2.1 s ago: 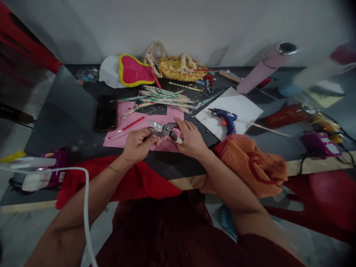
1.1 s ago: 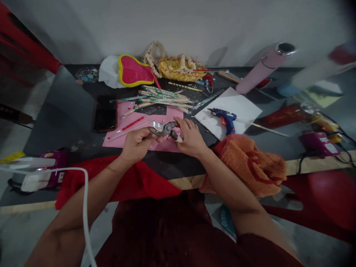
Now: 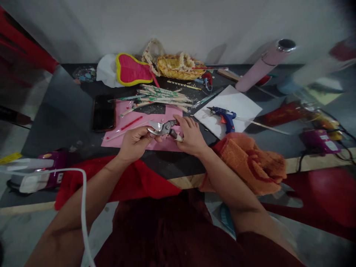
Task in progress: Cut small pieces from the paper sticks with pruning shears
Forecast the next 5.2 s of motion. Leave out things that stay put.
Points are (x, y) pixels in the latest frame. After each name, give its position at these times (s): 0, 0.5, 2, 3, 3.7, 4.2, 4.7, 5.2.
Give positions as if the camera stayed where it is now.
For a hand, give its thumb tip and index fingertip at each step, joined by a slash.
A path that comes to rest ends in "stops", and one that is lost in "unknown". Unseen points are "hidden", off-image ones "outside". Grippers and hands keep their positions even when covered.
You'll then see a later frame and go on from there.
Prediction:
right hand: (175, 137)/(173, 116) (174, 138)/(172, 122) (175, 137)/(173, 116) (174, 136)/(173, 117) (175, 135)/(172, 126) (174, 136)/(172, 128) (170, 137)/(172, 116) (173, 138)/(171, 121)

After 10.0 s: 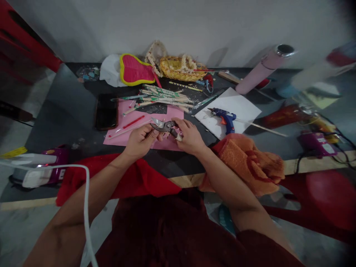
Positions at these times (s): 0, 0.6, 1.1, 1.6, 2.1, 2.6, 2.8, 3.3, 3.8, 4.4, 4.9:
left hand: (160, 131)/(161, 138) (160, 132)/(162, 138) (159, 130)/(162, 137) (159, 129)/(163, 137) (162, 132)/(163, 138) (160, 129)/(161, 137) (159, 128)/(161, 137) (158, 128)/(160, 130) (159, 128)/(159, 132) (158, 130)/(159, 135) (156, 128)/(158, 132)
right hand: (175, 137)/(172, 119) (175, 137)/(171, 120) (176, 137)/(173, 117) (175, 136)/(172, 121) (174, 137)/(171, 119) (175, 137)/(171, 122) (175, 136)/(173, 119) (175, 135)/(173, 131) (177, 136)/(172, 126) stops

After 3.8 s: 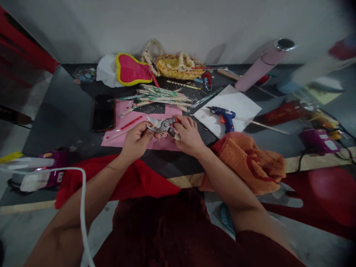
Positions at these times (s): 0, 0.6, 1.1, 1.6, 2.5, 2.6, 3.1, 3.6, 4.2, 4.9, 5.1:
left hand: (155, 129)/(157, 132) (155, 130)/(157, 136) (152, 128)/(155, 133) (157, 130)/(159, 137) (158, 132)/(161, 139) stops
right hand: (175, 136)/(170, 126) (172, 137)/(169, 127) (173, 134)/(171, 126) (172, 136)/(170, 127) (170, 138)/(170, 117) (170, 137)/(170, 118) (171, 136)/(170, 121) (173, 138)/(171, 115) (173, 137)/(169, 121) (171, 138)/(170, 116) (172, 137)/(169, 118)

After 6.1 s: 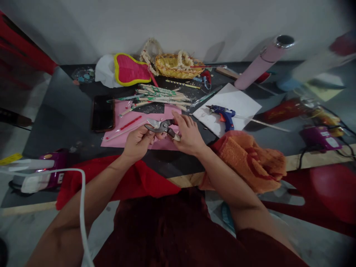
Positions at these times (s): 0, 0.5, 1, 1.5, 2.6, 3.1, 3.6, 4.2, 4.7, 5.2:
pruning shears: (164, 128) (164, 127) (165, 127) (165, 129) (164, 129) (181, 117) (184, 118) (182, 115) (182, 116) (202, 95)
short paper stick: hidden hidden hidden hidden hidden (150, 123) (164, 138) (162, 135) (155, 129) (153, 125)
left hand: (155, 130)/(161, 137) (156, 132)/(161, 138) (158, 134)/(161, 138) (158, 136)/(162, 141) (154, 132)/(155, 138) (154, 127)/(154, 130) (162, 141)/(164, 143) (162, 140)/(163, 141) (155, 132)/(158, 137) (152, 127)/(156, 133)
right hand: (171, 136)/(171, 113) (170, 136)/(169, 128) (170, 137)/(169, 126) (167, 139)/(169, 116) (169, 135)/(169, 114) (180, 124)/(185, 113) (167, 137)/(166, 146) (189, 116)/(190, 115) (184, 125)/(187, 125) (191, 117)/(192, 115)

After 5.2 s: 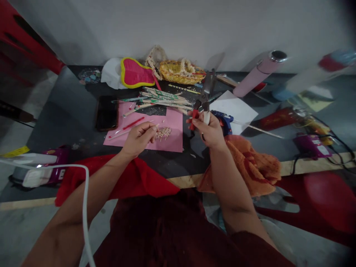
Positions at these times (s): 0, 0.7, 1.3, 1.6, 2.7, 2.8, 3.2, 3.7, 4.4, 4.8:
pruning shears: (204, 100) (169, 122) (166, 124) (166, 124) (166, 128) (166, 129) (167, 129) (168, 131) (167, 129) (168, 127)
short paper stick: (157, 126) (150, 119) hidden hidden hidden hidden hidden hidden hidden hidden
left hand: (156, 128)/(158, 133) (151, 121)/(153, 124) (155, 126)/(155, 131) (154, 126)/(156, 129) (158, 130)/(157, 137) (159, 134)/(157, 140) (159, 132)/(160, 139) (159, 136)/(158, 142) (158, 133)/(158, 140) (158, 130)/(161, 136)
right hand: (193, 119)/(193, 118) (178, 137)/(172, 125) (177, 138)/(169, 127) (177, 139)/(169, 127) (175, 138)/(172, 119) (174, 139)/(171, 118) (175, 138)/(171, 120) (176, 140)/(170, 121) (176, 140)/(170, 123) (177, 136)/(174, 115)

